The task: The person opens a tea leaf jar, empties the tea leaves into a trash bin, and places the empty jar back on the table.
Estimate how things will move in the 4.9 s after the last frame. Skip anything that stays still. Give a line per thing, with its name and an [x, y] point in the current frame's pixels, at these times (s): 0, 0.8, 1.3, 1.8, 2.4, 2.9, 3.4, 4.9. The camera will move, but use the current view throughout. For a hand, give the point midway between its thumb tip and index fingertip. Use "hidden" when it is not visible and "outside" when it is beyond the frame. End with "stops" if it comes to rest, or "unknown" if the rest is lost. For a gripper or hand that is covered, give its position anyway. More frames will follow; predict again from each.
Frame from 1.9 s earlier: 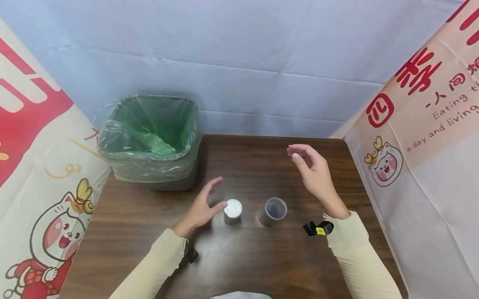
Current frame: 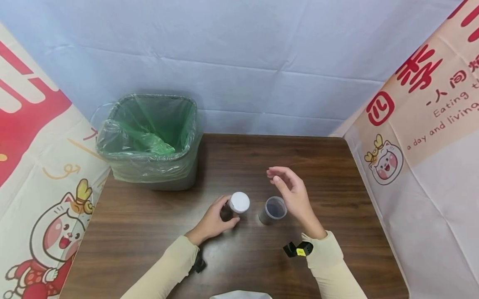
clear tea leaf jar: [231, 209] [237, 204] [240, 201] stops
white jar lid: [239, 202] [245, 195] [250, 192] stops
left hand: [244, 208] [250, 202] stops
right hand: [277, 174] [268, 180] [258, 186] [253, 190] stops

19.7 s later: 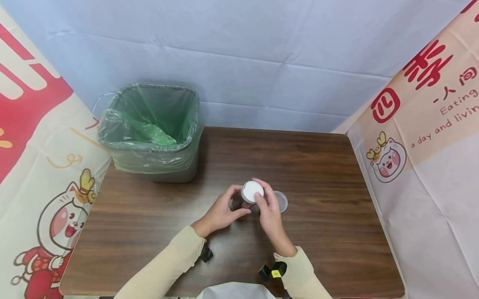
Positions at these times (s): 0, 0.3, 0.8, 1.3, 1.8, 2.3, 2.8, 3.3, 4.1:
white jar lid: [253, 192] [253, 192] [252, 191] [252, 192] [251, 192] [253, 191] [252, 191] [255, 189] [264, 187]

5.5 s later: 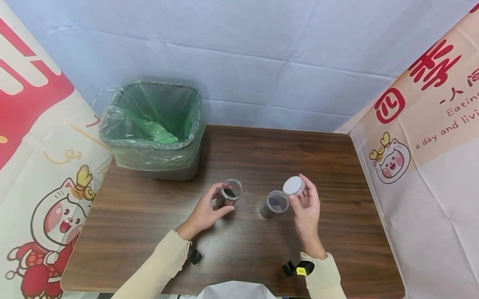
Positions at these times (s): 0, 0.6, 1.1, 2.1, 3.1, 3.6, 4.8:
clear tea leaf jar: [228, 194] [224, 195] [223, 195] [224, 196] [224, 195] [224, 195] [212, 195]
white jar lid: [293, 186] [311, 188] [307, 194] [301, 208] [300, 213] stops
left hand: [237, 196] [232, 197] [231, 198] [233, 198] [232, 198] [231, 198] [220, 198]
right hand: [299, 184] [316, 187] [312, 193] [305, 205] [303, 210] [303, 210] [316, 190]

